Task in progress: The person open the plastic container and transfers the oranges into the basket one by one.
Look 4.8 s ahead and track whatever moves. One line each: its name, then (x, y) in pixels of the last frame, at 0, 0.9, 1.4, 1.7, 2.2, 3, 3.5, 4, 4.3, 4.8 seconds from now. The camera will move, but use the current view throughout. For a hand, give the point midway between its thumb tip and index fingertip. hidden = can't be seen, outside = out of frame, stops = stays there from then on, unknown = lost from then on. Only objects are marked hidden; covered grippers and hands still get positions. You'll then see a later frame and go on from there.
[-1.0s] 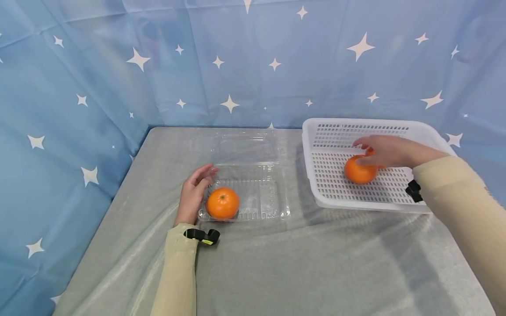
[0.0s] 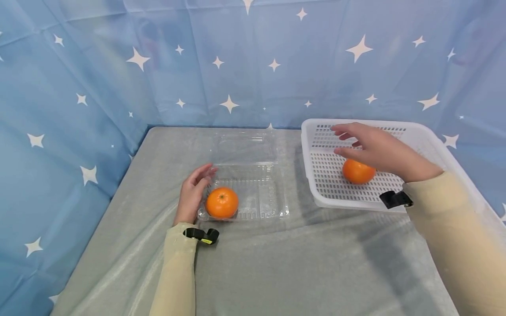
right hand: (339, 142) (300, 156) (275, 174) (261, 181) (245, 186) (229, 194) (224, 205) (228, 207) stops

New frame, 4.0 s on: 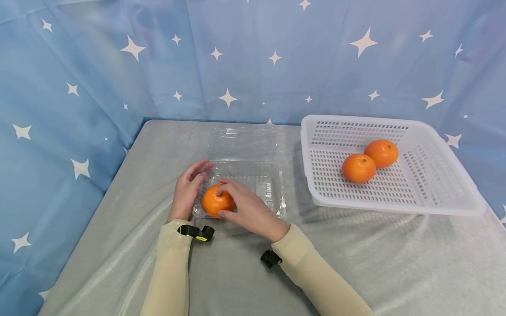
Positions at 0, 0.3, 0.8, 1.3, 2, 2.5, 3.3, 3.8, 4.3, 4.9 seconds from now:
orange: (218, 200) (221, 199) (221, 199) (221, 198) (224, 196) (226, 196) (227, 195) (228, 195) (229, 191) (233, 188)
right hand: (224, 205) (226, 206) (227, 206) (228, 203) (230, 202) (231, 200) (232, 200) (232, 199) (233, 192) (235, 187)

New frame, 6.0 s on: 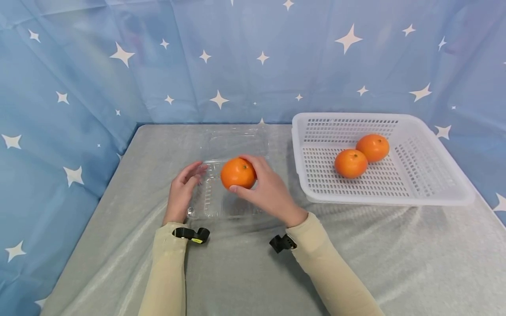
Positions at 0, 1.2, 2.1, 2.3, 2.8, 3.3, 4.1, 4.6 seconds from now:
orange: (238, 175) (255, 162) (273, 151) (276, 150) (285, 146) (295, 142) (303, 140) (307, 139)
right hand: (240, 173) (259, 157) (280, 145) (283, 144) (292, 139) (303, 134) (309, 134) (310, 134)

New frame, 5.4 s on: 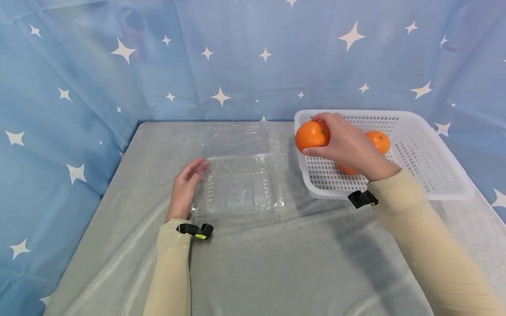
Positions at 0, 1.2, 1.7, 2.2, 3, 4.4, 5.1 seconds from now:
right hand: (315, 136) (315, 135) (317, 140) (315, 142) stops

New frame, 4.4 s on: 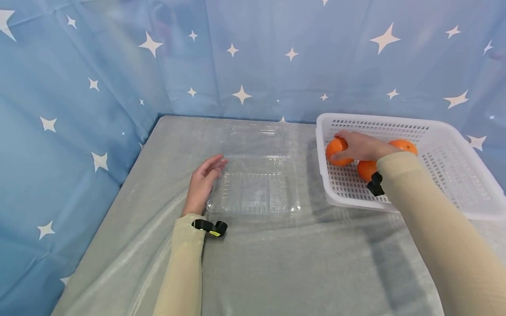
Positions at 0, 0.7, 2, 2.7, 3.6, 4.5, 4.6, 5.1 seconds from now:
right hand: (340, 148) (339, 150) (346, 149) (347, 152) (349, 157) (351, 170) (350, 169) (355, 170)

